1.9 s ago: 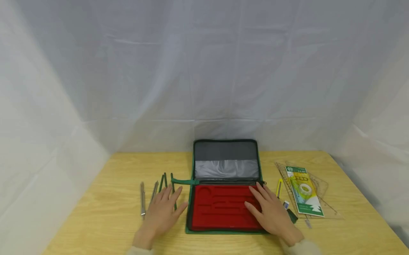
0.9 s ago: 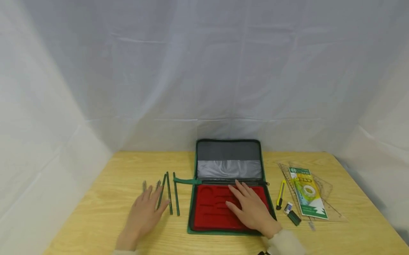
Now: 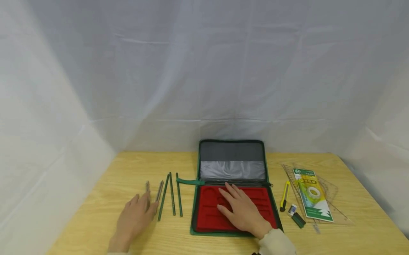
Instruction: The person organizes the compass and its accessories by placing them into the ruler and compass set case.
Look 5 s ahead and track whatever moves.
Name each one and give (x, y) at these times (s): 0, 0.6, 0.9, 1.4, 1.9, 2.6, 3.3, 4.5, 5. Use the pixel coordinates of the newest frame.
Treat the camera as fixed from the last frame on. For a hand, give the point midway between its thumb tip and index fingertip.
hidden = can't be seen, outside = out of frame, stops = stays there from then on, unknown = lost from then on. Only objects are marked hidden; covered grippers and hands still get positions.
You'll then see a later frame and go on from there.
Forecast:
silver metal compass: (148, 198) (149, 200) (148, 200) (149, 200) (149, 199) (179, 183) (227, 184) (251, 190) (248, 193)
left hand: (150, 195) (144, 201) (145, 201) (145, 200) (146, 199) (174, 180) (222, 182) (248, 189) (238, 188)

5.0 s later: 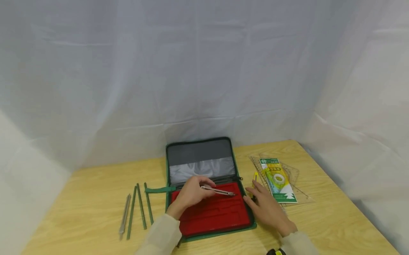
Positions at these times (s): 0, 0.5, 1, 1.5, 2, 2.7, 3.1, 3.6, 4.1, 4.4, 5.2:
silver metal compass: (217, 191) (217, 196) (217, 197) (213, 199) (215, 197) stops
left hand: (210, 188) (204, 194) (203, 195) (196, 196) (201, 209) (199, 199) (197, 196) (198, 195) (198, 197) (198, 198) (198, 206)

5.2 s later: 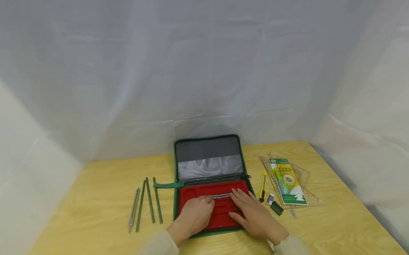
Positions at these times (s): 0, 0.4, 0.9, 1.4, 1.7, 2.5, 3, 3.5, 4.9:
silver metal compass: (134, 209) (134, 209) (134, 209) (134, 209) (134, 209) (134, 209) (132, 209) (127, 211) (183, 195)
left hand: (206, 203) (206, 203) (205, 205) (200, 198) (174, 195) (129, 205) (128, 205) (122, 209) (173, 196)

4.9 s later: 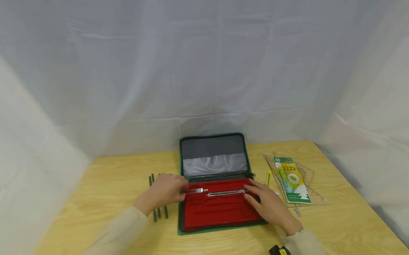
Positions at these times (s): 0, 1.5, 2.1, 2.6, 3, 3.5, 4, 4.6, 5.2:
silver metal compass: (189, 191) (232, 192) (230, 191) stops
left hand: (179, 192) (226, 196) (219, 199) (217, 212) (218, 213) (216, 212) (215, 213) (215, 213) (211, 208)

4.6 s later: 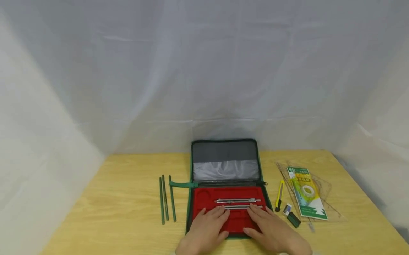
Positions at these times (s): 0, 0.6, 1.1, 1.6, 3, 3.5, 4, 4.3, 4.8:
green pencil: (162, 200) (162, 200) (162, 200) (162, 200) (161, 199) (161, 199) (168, 192) (190, 194) (213, 208)
left hand: (224, 220) (219, 215) (174, 198) (157, 202) (158, 197) (157, 201) (163, 196) (184, 196) (208, 205)
right hand: (238, 217) (236, 210) (221, 202) (206, 199) (200, 202) (204, 203) (209, 201) (214, 195) (226, 195)

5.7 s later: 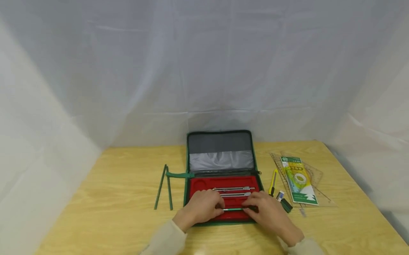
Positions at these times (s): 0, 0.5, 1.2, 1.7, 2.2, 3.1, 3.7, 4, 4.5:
left hand: (219, 209) (217, 206) (207, 221) (208, 224) (206, 225) (204, 225) (199, 214) (184, 204) (158, 193)
right hand: (236, 206) (238, 205) (237, 216) (236, 218) (235, 218) (236, 217) (236, 213) (233, 207) (227, 201)

